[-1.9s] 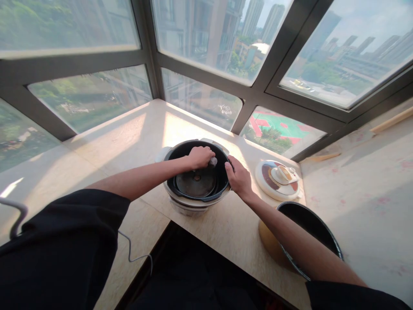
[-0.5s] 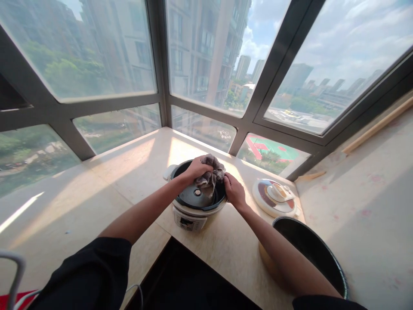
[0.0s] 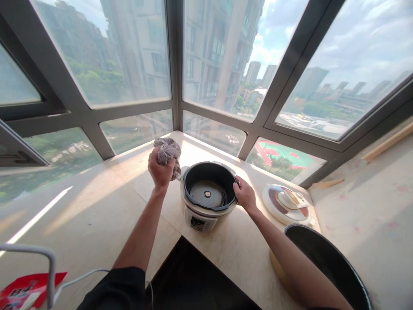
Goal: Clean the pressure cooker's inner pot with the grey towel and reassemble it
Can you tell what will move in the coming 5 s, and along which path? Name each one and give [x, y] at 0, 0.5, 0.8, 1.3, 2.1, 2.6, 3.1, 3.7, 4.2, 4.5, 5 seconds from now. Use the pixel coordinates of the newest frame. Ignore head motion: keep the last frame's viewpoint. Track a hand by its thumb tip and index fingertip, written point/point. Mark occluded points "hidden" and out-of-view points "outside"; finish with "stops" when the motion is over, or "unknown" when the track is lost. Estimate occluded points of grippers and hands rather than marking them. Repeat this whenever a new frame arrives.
grey towel: [168, 154] [177, 182] [183, 200] [215, 235] [260, 269] outside outside outside outside outside [327, 303]
black inner pot: [319, 267] [319, 267] [319, 267] [319, 267] [319, 267] [319, 267] [319, 267] [319, 265] [296, 251] [292, 250] [296, 253]
left hand: [171, 160]/[163, 148] [183, 193]/[182, 181] [191, 213]/[191, 198] [219, 254]/[226, 233] [249, 283]/[259, 260] outside outside [299, 265]/[292, 244] [271, 239]/[272, 223] [268, 232]/[267, 219] [269, 226]/[270, 222]
right hand: [235, 183]/[232, 177] [236, 184]/[233, 177] [237, 184]/[234, 177] [238, 182]/[234, 180] [269, 262]/[262, 240] outside/[316, 304] outside outside [318, 301]/[339, 290] [315, 305]/[335, 283] unknown

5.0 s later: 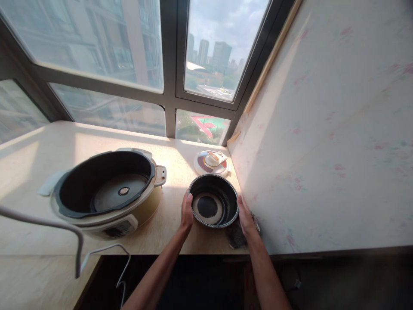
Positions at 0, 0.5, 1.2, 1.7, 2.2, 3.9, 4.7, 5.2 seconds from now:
black inner pot: [214, 201] [222, 193] [89, 151] [64, 170] [97, 173] [117, 183] [131, 188] [178, 186]
pressure cooker base: [108, 194] [108, 194] [108, 194] [108, 194] [108, 194] [113, 208] [132, 213] [177, 209]
left hand: [190, 193]/[195, 188] [194, 192]/[183, 170] outside outside [60, 189]/[32, 170] [43, 194]/[34, 188] [78, 193]/[70, 190] [144, 186]/[138, 184]

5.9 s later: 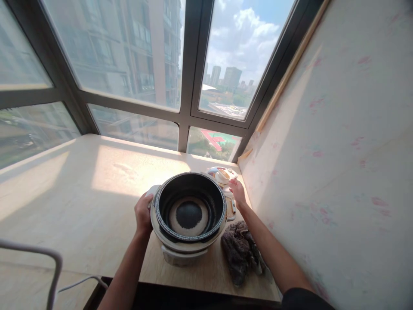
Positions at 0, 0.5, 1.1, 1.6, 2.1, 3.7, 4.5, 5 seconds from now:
pressure cooker base: [189, 228] [188, 227] [187, 227] [187, 228] [179, 242] [183, 246] stops
white and maroon cooker lid: [223, 177] [221, 176] [230, 165] [224, 168] [200, 199] [187, 204] stops
left hand: [152, 194]/[157, 193] [150, 194]/[154, 186] [150, 195]/[154, 187] [150, 195]/[154, 187] [151, 195]/[155, 187] [151, 196]/[157, 188] [150, 195]/[155, 186] [151, 196]/[154, 185]
right hand: [228, 182]/[228, 180] [217, 173]/[218, 172] [233, 155]/[235, 155] [227, 149]/[229, 142] [197, 178]/[202, 171] [183, 188]/[191, 180] [181, 190]/[189, 181] [182, 191]/[186, 181]

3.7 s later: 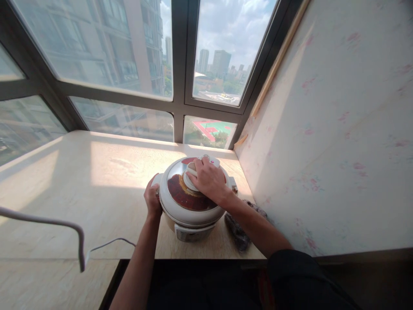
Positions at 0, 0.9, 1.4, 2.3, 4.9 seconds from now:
pressure cooker base: [193, 224] [194, 223] [195, 224] [195, 225] [240, 219]
white and maroon cooker lid: [194, 187] [195, 188] [195, 189] [196, 189] [250, 188]
left hand: [157, 184]/[162, 176] [156, 183]/[160, 175] [157, 184]/[158, 174] [156, 184]/[159, 175] [210, 183]/[218, 184]
right hand: [188, 173]/[195, 165] [186, 175]/[193, 167] [188, 176]/[190, 167] [189, 180]/[188, 167] [287, 199]/[274, 192]

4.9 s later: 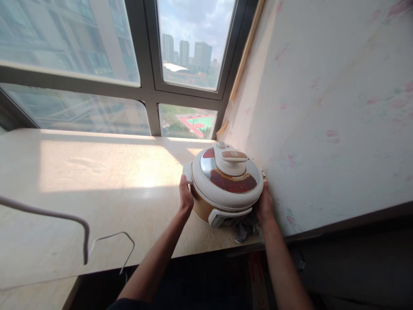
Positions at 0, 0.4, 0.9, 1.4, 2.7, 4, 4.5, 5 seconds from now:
left hand: [184, 174]/[195, 174] [168, 203]/[171, 200] [164, 226]/[166, 230] [162, 225]/[164, 229] [160, 218]/[164, 219] [164, 222]/[168, 223] [162, 220]/[166, 222] [162, 222]/[165, 226]
right hand: [267, 181]/[254, 176] [214, 229]/[212, 246] [178, 211]/[181, 227] [172, 217]/[180, 234] [167, 219]/[174, 235] [167, 223]/[174, 238] [167, 221]/[172, 236] [168, 220]/[171, 236]

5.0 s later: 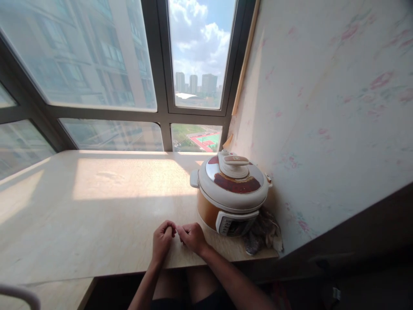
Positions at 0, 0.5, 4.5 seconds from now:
pressure cooker base: [227, 214] [227, 214] [51, 235]
white and maroon cooker lid: [232, 178] [232, 178] [18, 197]
left hand: [172, 226]/[175, 231] [171, 226]/[173, 231] outside
right hand: [177, 225]/[180, 242] [176, 225]/[181, 242] [104, 204]/[111, 196]

